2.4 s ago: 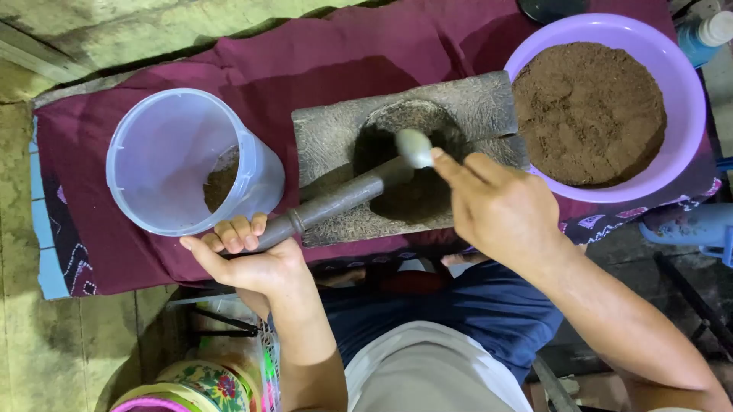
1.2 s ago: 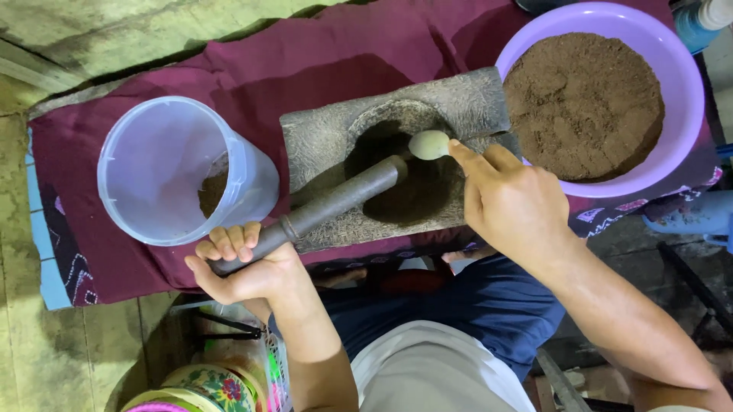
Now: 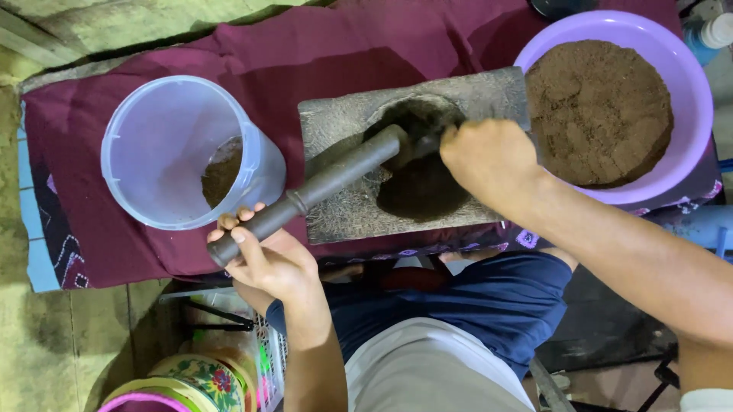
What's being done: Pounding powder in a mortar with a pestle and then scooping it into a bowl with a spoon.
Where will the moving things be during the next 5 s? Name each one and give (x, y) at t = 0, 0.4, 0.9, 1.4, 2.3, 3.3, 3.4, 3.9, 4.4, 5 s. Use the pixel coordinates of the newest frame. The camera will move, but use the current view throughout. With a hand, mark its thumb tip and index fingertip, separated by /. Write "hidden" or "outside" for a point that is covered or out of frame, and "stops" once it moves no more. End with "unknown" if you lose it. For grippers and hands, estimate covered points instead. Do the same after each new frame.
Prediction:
metal spoon: (444, 138) (442, 154) (449, 164) (430, 140) (435, 137) (445, 148) (440, 156) (424, 146) (432, 150) (424, 148)
right hand: (466, 142)/(460, 147) (463, 161)/(468, 177) (472, 166)/(476, 178) (450, 142)/(451, 145) (463, 142)/(469, 152) (464, 152)/(474, 165) (458, 160)/(464, 167) (446, 151)/(439, 149) (445, 149)/(445, 155) (432, 150)/(434, 155)

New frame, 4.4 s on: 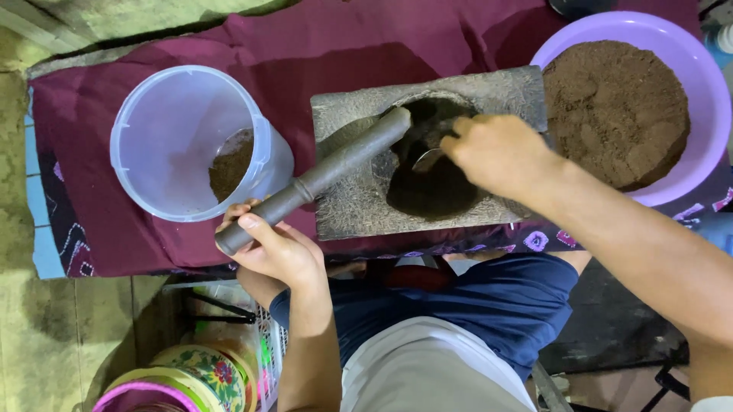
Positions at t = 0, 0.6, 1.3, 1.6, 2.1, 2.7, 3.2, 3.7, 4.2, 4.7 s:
metal spoon: (447, 150) (439, 148) (449, 157) (453, 153) (444, 139) (456, 118) (445, 125) (447, 128) (461, 117) (466, 127)
right hand: (461, 149)/(460, 155) (447, 149)/(449, 155) (462, 161)/(470, 167) (472, 150)/(467, 158) (462, 142)/(457, 139) (477, 125)/(467, 123) (468, 140)/(462, 138) (470, 138)/(467, 137) (485, 123)/(483, 127) (487, 146)/(486, 146)

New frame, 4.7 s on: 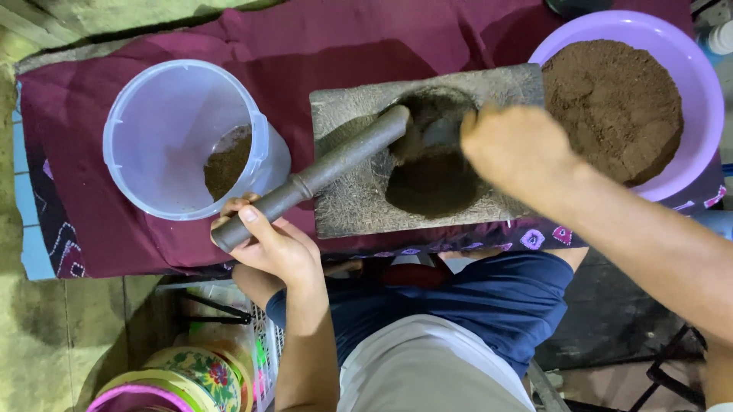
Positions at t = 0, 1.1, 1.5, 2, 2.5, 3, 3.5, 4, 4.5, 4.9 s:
metal spoon: (464, 124) (444, 128) (441, 151) (459, 129) (455, 118) (461, 154) (456, 138) (452, 142) (452, 110) (452, 131)
right hand: (485, 142)/(484, 143) (463, 130)/(455, 133) (460, 149)/(455, 154) (488, 137)/(483, 141) (485, 130)/(476, 124) (488, 164)/(489, 162) (481, 142)/(477, 145) (476, 148)/(469, 150) (478, 116)/(472, 117) (477, 137)/(470, 141)

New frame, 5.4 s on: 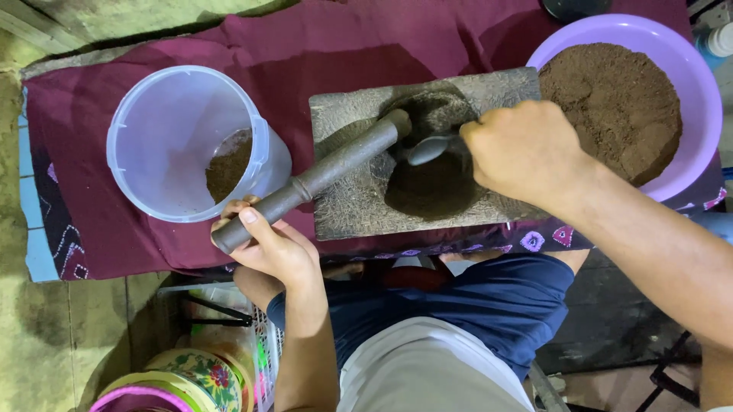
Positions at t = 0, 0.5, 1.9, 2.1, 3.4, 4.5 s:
metal spoon: (458, 138) (434, 149) (443, 127) (447, 150) (452, 152) (473, 146)
right hand: (484, 147)/(485, 147) (458, 154)/(451, 152) (466, 135)/(461, 135) (476, 159)/(472, 156) (479, 156)/(476, 157) (504, 150)/(497, 151)

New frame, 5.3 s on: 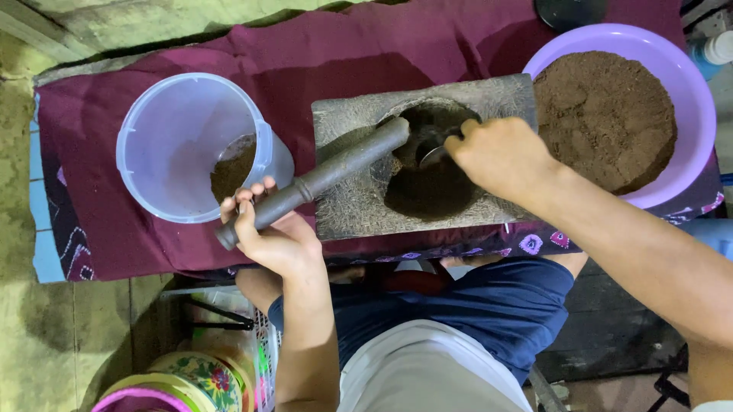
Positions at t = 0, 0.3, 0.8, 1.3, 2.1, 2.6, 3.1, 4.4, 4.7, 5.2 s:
dark metal pestle: (317, 182) (326, 182) (399, 169) (397, 170) (400, 182) (413, 198) (421, 205) (416, 199) (405, 204) (404, 203)
metal spoon: (449, 145) (498, 119) (462, 23) (455, 42) (454, 47) (450, 53) stops
left hand: (237, 200)/(230, 204) (194, 192)/(241, 204) (401, 139)/(412, 150) (381, 156)/(386, 198) (391, 166)/(382, 204) (429, 189)/(399, 221) (439, 201)/(424, 232) (442, 190)/(403, 223) (418, 219)/(379, 248) (419, 211)/(378, 246)
right hand: (467, 146)/(463, 150) (524, 121)/(537, 135) (475, 44)/(475, 59) (470, 60)/(465, 69) (468, 63)/(467, 75) (467, 70)/(466, 80) (466, 70)/(463, 80) (464, 73)/(465, 83) stops

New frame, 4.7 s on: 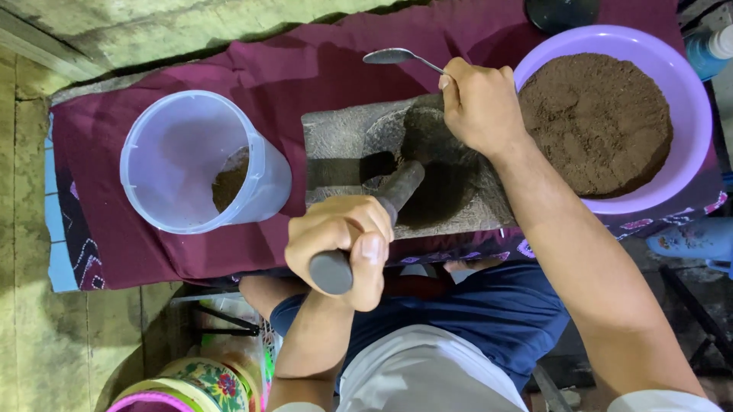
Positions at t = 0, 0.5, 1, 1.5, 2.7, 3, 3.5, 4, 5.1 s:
dark metal pestle: (370, 217) (367, 217) (375, 215) (378, 204) (374, 214) (379, 210) (370, 205) (366, 211) (373, 198)
left hand: (378, 232)/(349, 260) (378, 226)/(346, 258) (393, 203)/(361, 240) (390, 195)/(364, 229) (378, 209)/(362, 240) (391, 198)/(364, 239) (354, 210)/(347, 243) (369, 206)/(353, 243) (384, 185)/(354, 225)

